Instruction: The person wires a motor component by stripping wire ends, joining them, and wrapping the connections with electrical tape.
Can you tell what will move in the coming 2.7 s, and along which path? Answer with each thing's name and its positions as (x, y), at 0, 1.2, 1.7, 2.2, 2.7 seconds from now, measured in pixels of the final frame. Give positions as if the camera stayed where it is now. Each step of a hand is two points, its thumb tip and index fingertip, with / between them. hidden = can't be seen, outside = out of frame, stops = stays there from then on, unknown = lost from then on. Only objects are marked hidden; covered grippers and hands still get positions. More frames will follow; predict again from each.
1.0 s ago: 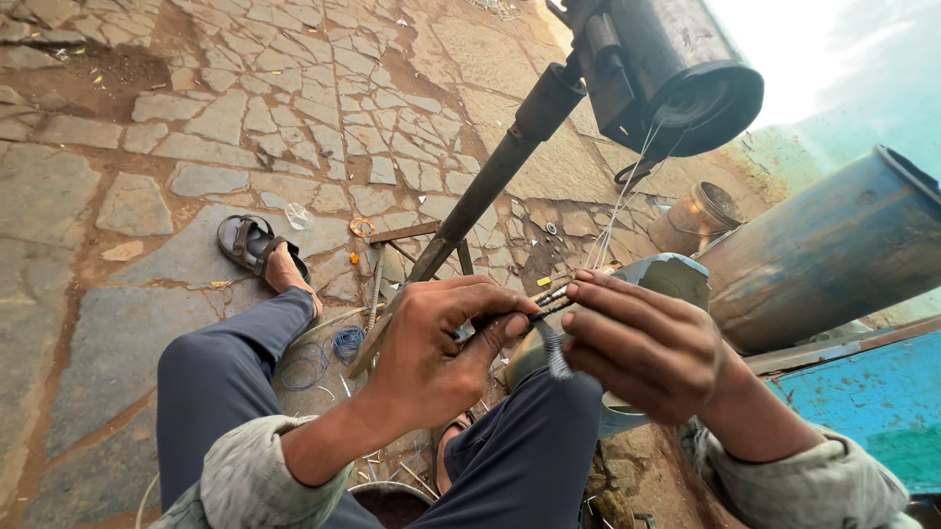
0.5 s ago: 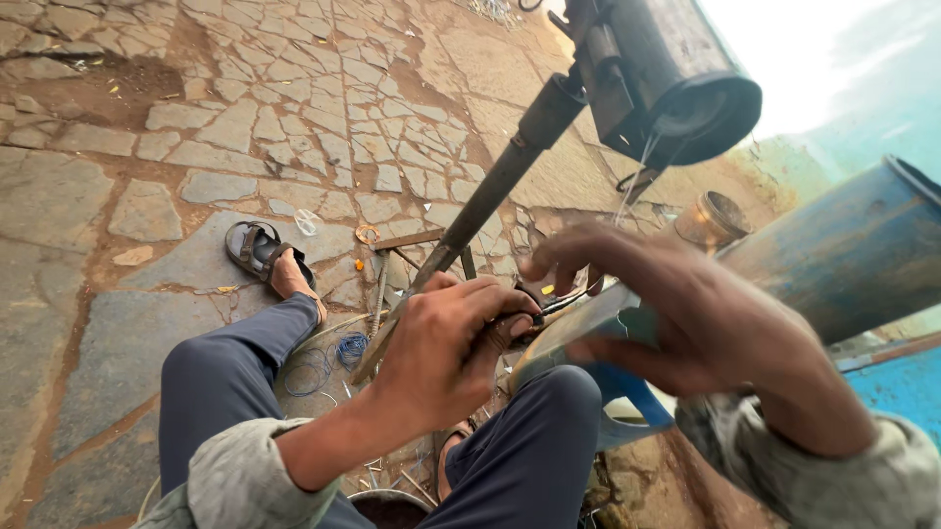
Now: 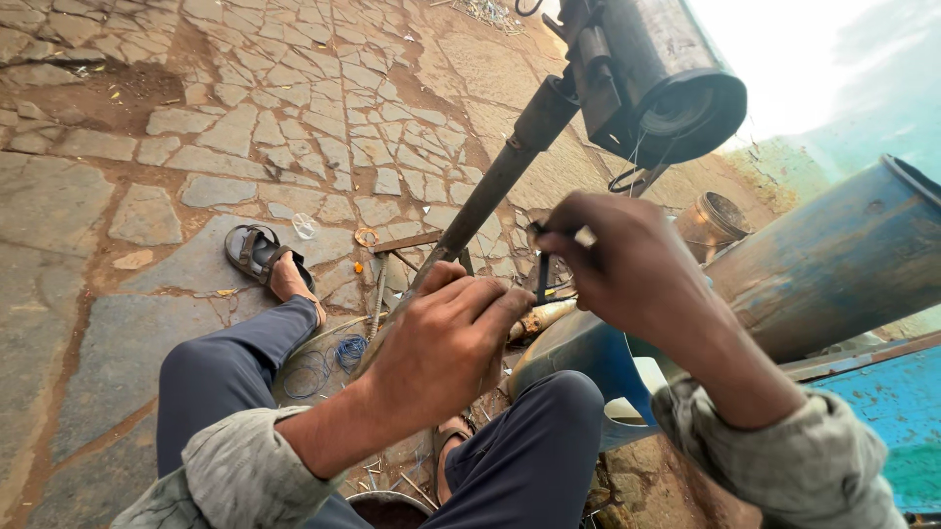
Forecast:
black electrical tape strip: (543, 272) (550, 306) (537, 291) (542, 263) (560, 302)
left hand: (504, 324)/(526, 294) (536, 308)/(540, 299) (494, 291)/(529, 270) (510, 296)/(530, 267) (512, 283)/(530, 271)
right hand: (554, 238)/(553, 230) (561, 306)/(566, 294) (552, 273)/(548, 234) (542, 225)/(540, 215) (570, 314)/(567, 299)

